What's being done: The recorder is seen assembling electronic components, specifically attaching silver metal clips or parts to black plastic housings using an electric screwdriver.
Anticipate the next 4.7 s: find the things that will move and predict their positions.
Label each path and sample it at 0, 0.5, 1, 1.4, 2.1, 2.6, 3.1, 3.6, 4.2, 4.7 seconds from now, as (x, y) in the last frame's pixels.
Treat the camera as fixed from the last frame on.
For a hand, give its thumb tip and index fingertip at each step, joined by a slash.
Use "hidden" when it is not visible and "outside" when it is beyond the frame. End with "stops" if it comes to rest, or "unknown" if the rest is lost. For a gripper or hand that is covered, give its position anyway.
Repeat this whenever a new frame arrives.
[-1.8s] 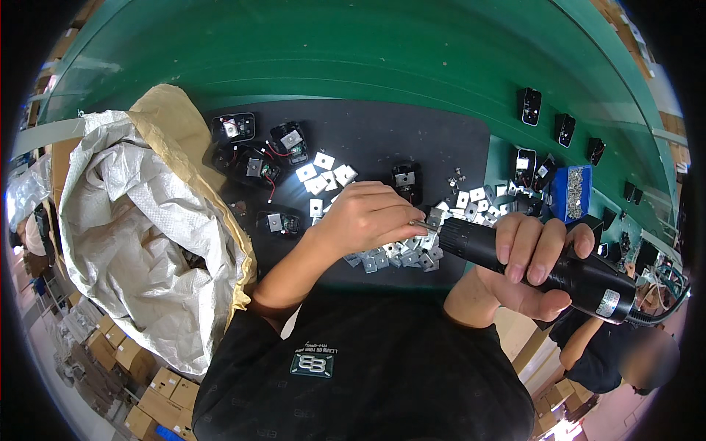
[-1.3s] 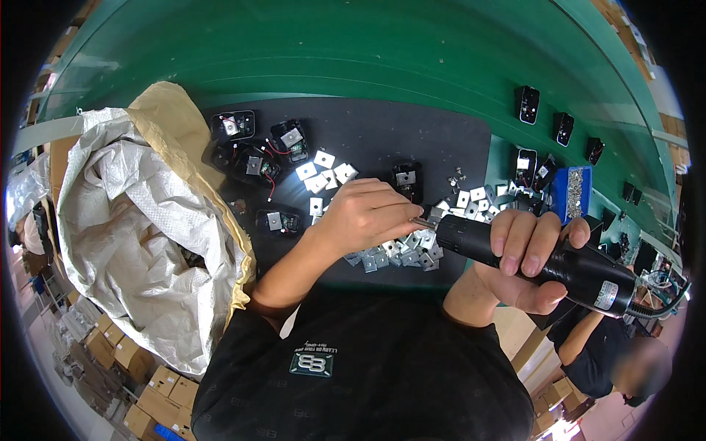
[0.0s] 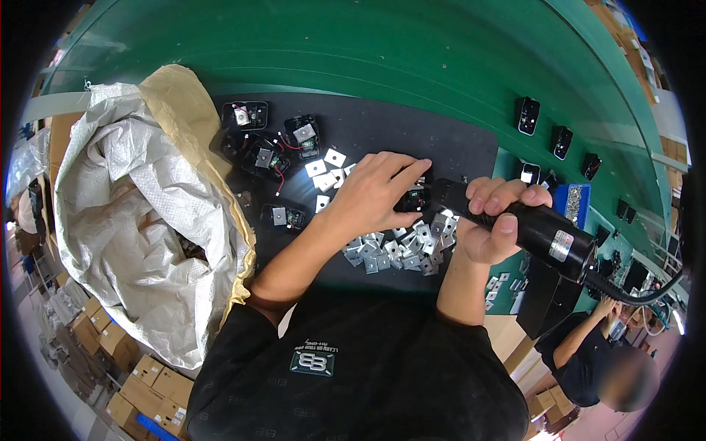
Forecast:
black electric screwdriver: (513, 222) (510, 228) (582, 309) (557, 279) (571, 327) (558, 271) (564, 230) (567, 252) (567, 261) (560, 263)
black plastic housing: (413, 194) (420, 186) (479, 175) (519, 187) (536, 190) (513, 188) stops
silver metal plate: hidden hidden hidden hidden hidden hidden (427, 222) (441, 169) (424, 118) (486, 86)
left hand: (415, 213)/(429, 163) (419, 207)/(433, 162) (475, 200)/(490, 150) (505, 207)/(531, 172) (530, 215)/(552, 176) (459, 172)/(457, 155) (426, 228)/(434, 211) (439, 175)/(426, 165) (423, 123)/(410, 114) (479, 85)/(473, 75)
right hand: (502, 223)/(529, 194) (469, 215)/(506, 198) (590, 340)/(621, 295) (559, 296)/(577, 255) (573, 350)/(597, 315) (557, 280)/(574, 244) (562, 230)/(576, 199) (574, 259)/(584, 224) (568, 262)/(577, 232) (557, 265)/(562, 233)

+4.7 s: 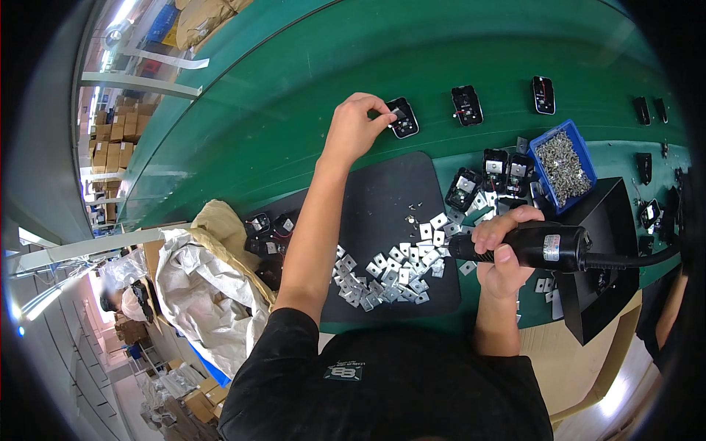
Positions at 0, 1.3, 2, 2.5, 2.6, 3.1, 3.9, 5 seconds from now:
black electric screwdriver: (518, 246) (447, 270) (395, 295) (401, 304) (401, 306) (393, 298) (380, 264) (365, 260)
black plastic housing: (402, 118) (350, 249) (357, 243) (357, 243) (357, 243) (357, 243) (372, 245) (371, 244)
silver metal plate: (395, 112) hidden (355, 241) (355, 241) (355, 241) (355, 241) hidden hidden
left hand: (391, 116)/(383, 112) (354, 244)/(354, 223) (364, 279)/(359, 266) (364, 283)/(358, 269) (366, 283)/(361, 270) (369, 289)/(360, 274) (383, 265)/(365, 224) (383, 260)/(367, 221)
right hand: (500, 252)/(517, 207) (461, 286)/(474, 218) (408, 342)/(418, 263) (416, 363)/(433, 291) (415, 366)/(429, 295) (406, 359)/(413, 283) (372, 281)/(402, 226) (346, 271)/(372, 239)

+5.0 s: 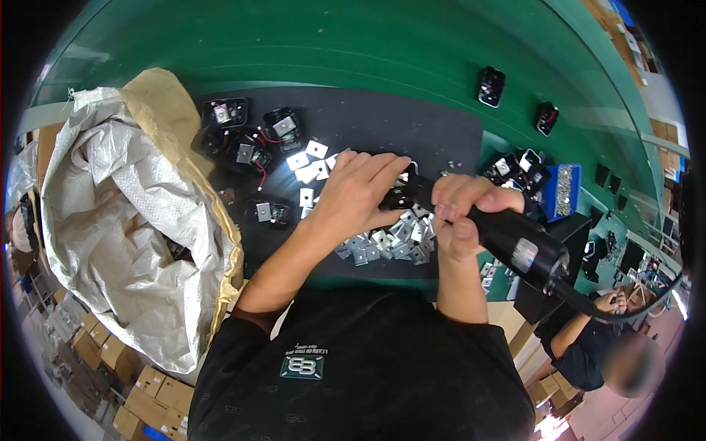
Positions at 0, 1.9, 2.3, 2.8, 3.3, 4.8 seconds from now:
black electric screwdriver: (488, 224) (585, 250) (542, 173) (566, 256) (525, 283) (553, 290)
black plastic housing: (398, 190) hidden hidden hidden hidden (510, 208)
silver metal plate: hidden hidden (442, 195) (459, 71) (457, 66) (394, 168)
left hand: (398, 211)/(407, 162) (470, 232)/(471, 229) (433, 203)/(428, 196) (450, 73)/(447, 63) (452, 70)/(445, 62) (411, 230)/(424, 212)
right hand: (457, 231)/(489, 200) (600, 264)/(616, 220) (530, 164)/(547, 141) (562, 269)/(573, 217) (491, 301)/(512, 252) (567, 329)/(596, 275)

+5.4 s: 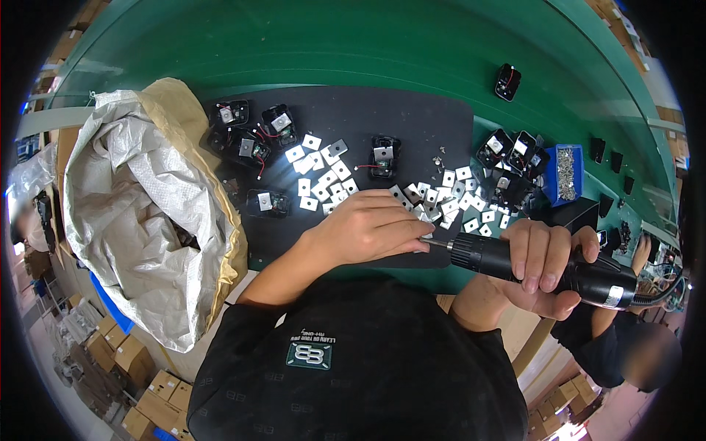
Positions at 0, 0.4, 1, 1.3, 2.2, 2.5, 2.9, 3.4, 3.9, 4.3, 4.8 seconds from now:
black electric screwdriver: (541, 267) (536, 262) (533, 251) (532, 252) (530, 261) (528, 264) (518, 262) stops
left hand: (423, 249)/(426, 227) (420, 245)/(414, 230) (424, 247)/(416, 235) (426, 259)/(418, 247) (429, 261)/(446, 238) (427, 259)/(445, 236) (429, 253)/(444, 229) (421, 248)/(434, 222) (416, 246)/(422, 223) (413, 240)/(414, 232) (412, 240)/(413, 228)
right hand: (570, 312)/(595, 250) (565, 305)/(589, 244) (561, 288)/(578, 236) (555, 289)/(571, 242) (554, 302)/(571, 262) (550, 307)/(567, 262) (535, 306)/(549, 255) (531, 307)/(548, 253) (541, 307)/(557, 254) (542, 308)/(558, 255) (538, 306)/(554, 250)

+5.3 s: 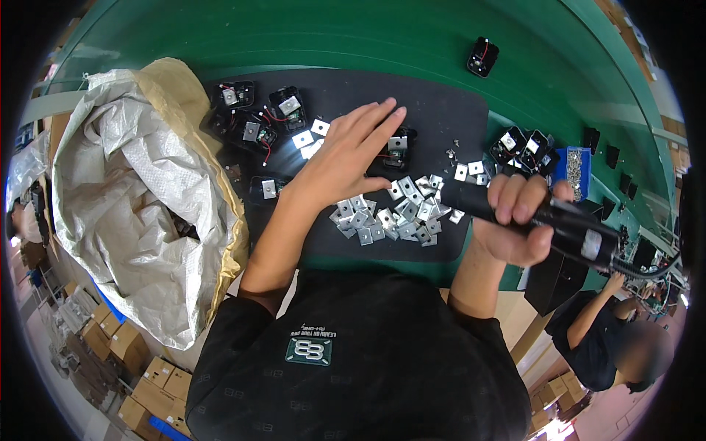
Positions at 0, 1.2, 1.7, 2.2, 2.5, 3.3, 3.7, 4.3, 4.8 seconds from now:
black electric screwdriver: (529, 218) (504, 164) (581, 222) (573, 319) (578, 293) (577, 248) (548, 186) (564, 208) (566, 222)
black plastic housing: (396, 150) (405, 151) (411, 143) (512, 192) (516, 194) (506, 182) hidden hidden hidden
silver metal plate: (397, 143) (405, 143) (412, 137) hidden hidden hidden hidden hidden hidden
silver metal plate: hidden hidden hidden hidden hidden hidden hidden (422, 179) (414, 15)
left hand: (387, 183)/(405, 116) (406, 173)/(416, 121) (414, 169)/(422, 113) (499, 211)/(530, 177) (498, 220)/(528, 196) (483, 229)/(489, 221) (415, 195)/(422, 179) (416, 183)/(417, 175) (410, 21)/(401, 16)
right hand: (548, 244)/(565, 184) (471, 145)/(508, 134) (593, 246)/(631, 177) (577, 360)/(610, 320) (592, 330)/(621, 285) (600, 273)/(618, 230) (543, 170)/(561, 155) (563, 198)/(580, 179) (562, 211)/(578, 194)

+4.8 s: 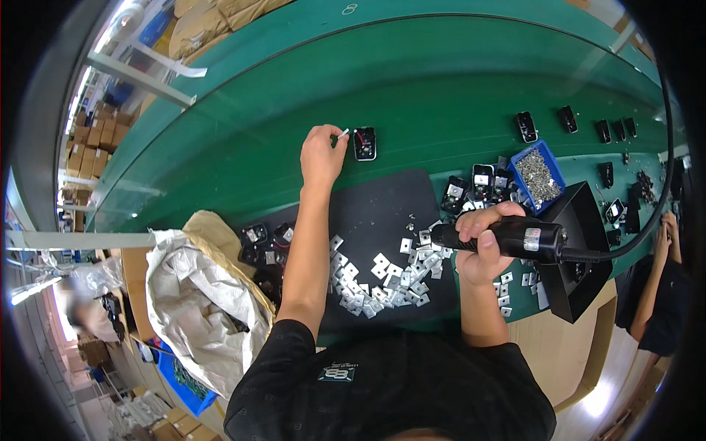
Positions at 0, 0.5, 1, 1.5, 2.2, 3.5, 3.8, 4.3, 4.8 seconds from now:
black electric screwdriver: (499, 237) (492, 232) (494, 243) (488, 266) (474, 278) (452, 246) (430, 225) (423, 223) (415, 234)
black plastic housing: (364, 143) (364, 143) (360, 200) (371, 236) (371, 236) (371, 236) (378, 236) stops
silver metal plate: (344, 133) (360, 142) (362, 197) (370, 233) (370, 233) (370, 233) (375, 232) stops
left hand: (346, 138)/(339, 137) (360, 144)/(357, 139) (359, 197)/(351, 188) (374, 274)/(375, 253) (404, 289)/(400, 276) (383, 269)/(370, 232) (386, 256)/(374, 214) (390, 254)/(379, 213) (391, 254)/(381, 212)
right hand: (482, 233)/(505, 204) (464, 226)/(491, 203) (476, 243)/(497, 212) (524, 285)/(527, 223) (508, 299)/(510, 235) (462, 248)/(468, 203) (428, 220)/(443, 186) (418, 218)/(430, 184) (392, 235)/(415, 210)

